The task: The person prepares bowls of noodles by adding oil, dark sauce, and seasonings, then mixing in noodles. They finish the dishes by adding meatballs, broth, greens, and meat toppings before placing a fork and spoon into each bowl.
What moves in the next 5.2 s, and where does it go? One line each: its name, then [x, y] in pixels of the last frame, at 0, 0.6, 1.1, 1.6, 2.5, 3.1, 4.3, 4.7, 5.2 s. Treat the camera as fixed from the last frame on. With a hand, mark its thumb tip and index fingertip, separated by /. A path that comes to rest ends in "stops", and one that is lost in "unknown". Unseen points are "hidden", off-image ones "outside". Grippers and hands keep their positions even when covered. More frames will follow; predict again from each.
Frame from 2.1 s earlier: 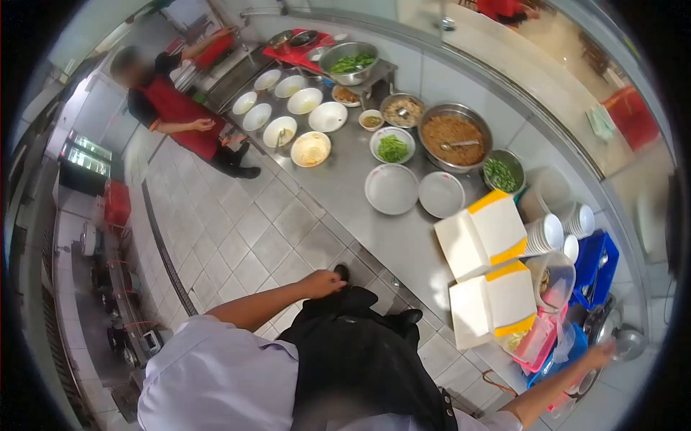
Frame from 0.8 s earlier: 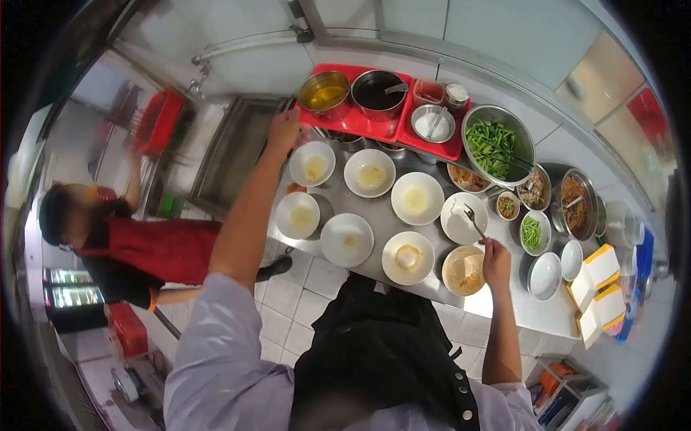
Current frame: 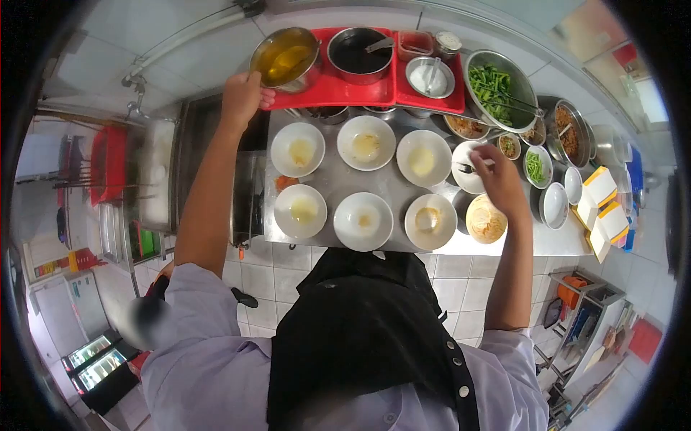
steel pot of yellow oil: [287, 60] [309, 156] [323, 183] [348, 186] [400, 181] [305, 84] [291, 56] stops
metal oil spoon: hidden [321, 147] [362, 211] [361, 188] [451, 196] [317, 86] [302, 47] stops
steel pot of dark sauce: [360, 54] [360, 54] [360, 54] [360, 54] [360, 54] [360, 54] [355, 51] [357, 54] [360, 75]
small metal sauce ladle: hidden hidden hidden hidden hidden hidden [374, 51] [384, 47] [381, 65]
flat-handled metal sauce spoon: [378, 45] [378, 45] [378, 45] [378, 45] [378, 45] [378, 45] [378, 45] [365, 37] [366, 50]
left hand: [256, 73]/[267, 84] [283, 167]/[293, 176] [300, 195]/[305, 195] [322, 194]/[325, 199] [373, 180]/[372, 190] [269, 94]/[278, 109] [343, 60]/[346, 74] [341, 65]/[346, 77] [336, 91]/[344, 104]
right hand: [472, 158]/[480, 147] [347, 141]/[346, 123] [397, 213]/[389, 210] [384, 202]/[378, 193] [472, 228]/[470, 215] [367, 71]/[366, 67] [378, 50]/[388, 43] [394, 30]/[400, 37] [400, 44]/[399, 56]

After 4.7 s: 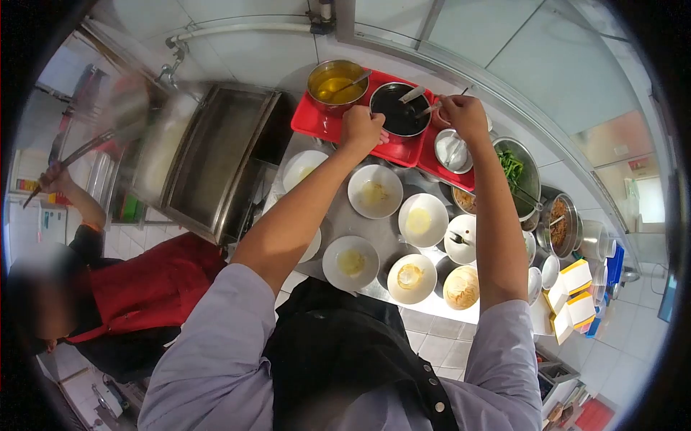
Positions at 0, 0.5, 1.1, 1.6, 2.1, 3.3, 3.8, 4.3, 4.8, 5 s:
steel pot of dark sauce: [399, 110] [400, 134] [323, 232] [295, 250] [299, 253] [354, 229] [375, 233] [378, 241] [378, 267] [367, 280]
small metal sauce ladle: [425, 111] [421, 132] [346, 205] [325, 181] [323, 253] [382, 245] [430, 238] [446, 246] [394, 254] [384, 272]
flat-handled metal sauce spoon: [411, 95] [411, 110] [333, 198] [301, 228] [306, 230] [364, 206] [384, 212] [386, 218] [386, 241] [370, 256]
left hand: [381, 114]/[381, 127] [374, 144]/[376, 156] [304, 247]/[311, 254] [279, 267]/[285, 271] [282, 270]/[289, 267] [333, 242]/[336, 250] [354, 245]/[356, 251] [357, 253]/[359, 261] [357, 280]/[361, 284] [346, 293]/[350, 295]
right hand: [440, 99]/[442, 106] [444, 119]/[439, 129] [383, 189]/[374, 192] [345, 182]/[341, 182] [354, 248]/[350, 244] [405, 261]/[401, 252] [454, 250]/[445, 245] [464, 260]/[462, 250] [402, 245]/[405, 243] [384, 254]/[387, 248]

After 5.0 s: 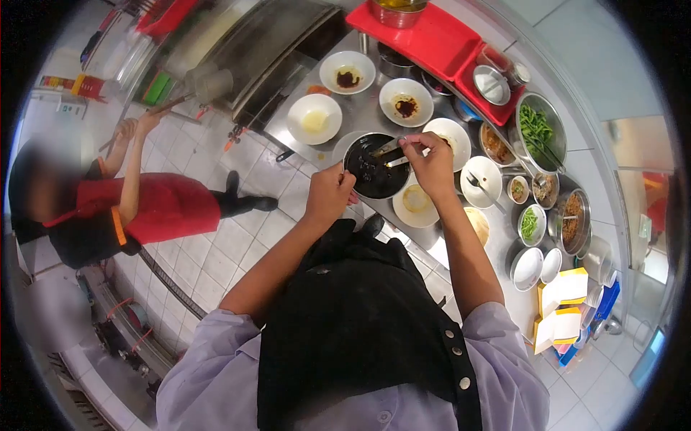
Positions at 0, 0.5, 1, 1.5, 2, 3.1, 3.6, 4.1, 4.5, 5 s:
steel pot of dark sauce: [377, 166] [308, 181] [280, 181] [300, 182] [320, 194] [377, 209] [373, 194] [415, 129] [450, 51] [447, 31]
small metal sauce ladle: [397, 162] [345, 139] [316, 125] [330, 172] [379, 158] [421, 217] [435, 218] [422, 136] [457, 71] [458, 40]
flat-handled metal sauce spoon: [387, 148] [337, 173] [306, 173] [323, 178] [346, 190] [397, 212] [395, 197] [443, 133] [469, 51] [456, 30]
left hand: [351, 173]/[354, 179] [295, 190]/[300, 194] [269, 190]/[276, 195] [285, 188]/[291, 192] [302, 197]/[308, 200] [351, 203]/[356, 206] [344, 190]/[349, 193] [382, 123]/[382, 135] [421, 48]/[419, 62] [427, 31]/[428, 41]
right hand: [403, 141]/[407, 139] [370, 126]/[370, 129] [321, 143]/[317, 137] [338, 177]/[338, 177] [401, 171]/[402, 171] [454, 239]/[449, 236] [436, 245]/[440, 241] [450, 159]/[455, 159] [494, 83]/[495, 91] [508, 90]/[504, 91]

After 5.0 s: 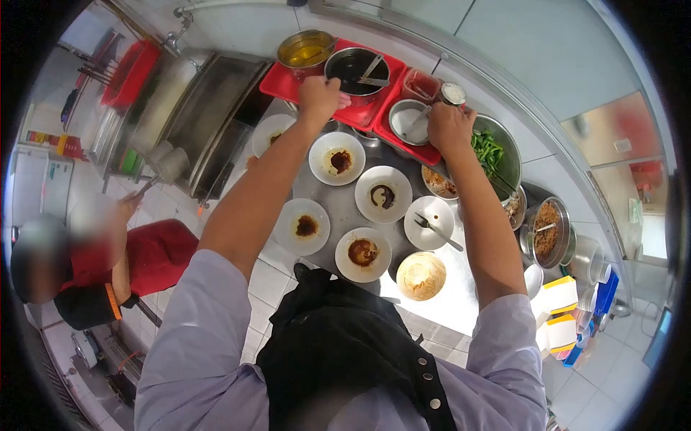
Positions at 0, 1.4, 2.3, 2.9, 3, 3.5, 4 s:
small steel bowl of white seasoning: [411, 122] [259, 248] [262, 248] [289, 268] [299, 272] [317, 269] [342, 240]
small metal seasoning spoon: hidden hidden [256, 251] [290, 272] [305, 276] [352, 277] [400, 230]
left hand: [337, 80]/[340, 91] [245, 249]/[252, 238] [245, 250]/[254, 244] [270, 265]/[279, 256] [282, 269]/[290, 260] [300, 265]/[309, 257] [326, 235]/[335, 234]
right hand: [439, 120]/[437, 120] [276, 232]/[278, 228] [281, 237]/[284, 236] [317, 265]/[318, 260] [332, 268]/[331, 264] [378, 275]/[379, 272] [412, 229]/[406, 228]

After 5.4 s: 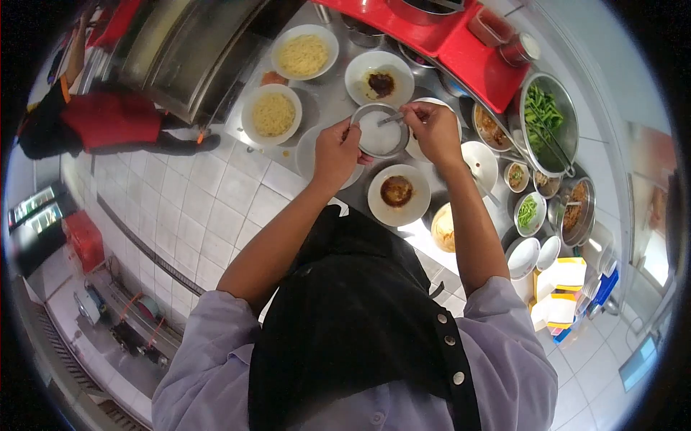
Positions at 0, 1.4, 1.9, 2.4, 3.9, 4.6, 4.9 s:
small steel bowl of white seasoning: [379, 130] [353, 98] [349, 91] [382, 79] [500, 65] stops
small metal seasoning spoon: [391, 119] [359, 93] [346, 50] [394, 72] hidden hidden hidden
steel seasoning shaker: [520, 50] [520, 50] [520, 50] [520, 50] [303, 23] [390, 57] [383, 79]
left hand: [358, 125]/[367, 132] [329, 96]/[341, 95] [324, 93]/[338, 95] [352, 80]/[367, 85] [264, 279]/[268, 279] [268, 294]/[269, 295] [263, 294]/[263, 295]
right hand: [410, 110]/[408, 109] [380, 89]/[383, 87] [375, 47]/[374, 50] [424, 62]/[424, 60] [285, 30]/outside [378, 55]/[400, 26] [390, 72]/[418, 50]

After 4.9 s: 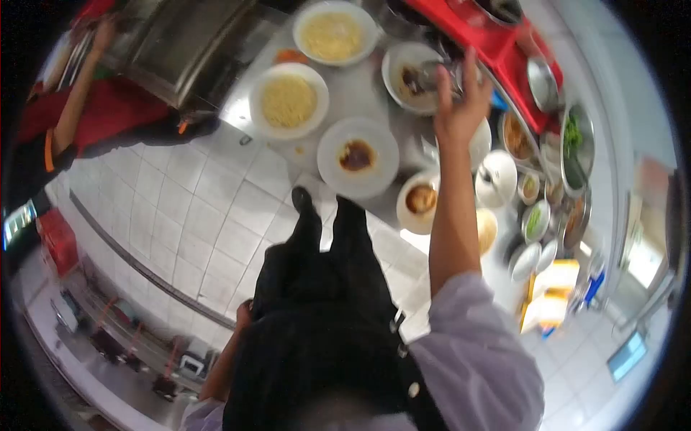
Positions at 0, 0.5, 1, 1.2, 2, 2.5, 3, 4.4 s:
steel seasoning shaker: [445, 79] [499, 145] [492, 241] [473, 241] [383, 147] [287, 98] [481, 134] hidden
small clear tub of red seasoning: [532, 45] [532, 45] [532, 45] [532, 45] [532, 45] [532, 45] [532, 45] [563, 64]
left hand: [257, 306]/[255, 306] [243, 300]/[242, 298] [231, 282]/[232, 280] [228, 280]/[231, 280] [243, 292]/[245, 293] [251, 306]/[252, 308] [270, 210]/[274, 207] [559, 88]/[575, 47]
right hand: [456, 73]/[493, 58] [514, 151]/[545, 150] [479, 229]/[513, 225] [470, 244]/[503, 242] [381, 157]/[436, 125] [291, 88]/[309, 52] [503, 142]/[482, 94] [577, 75]/[576, 75]

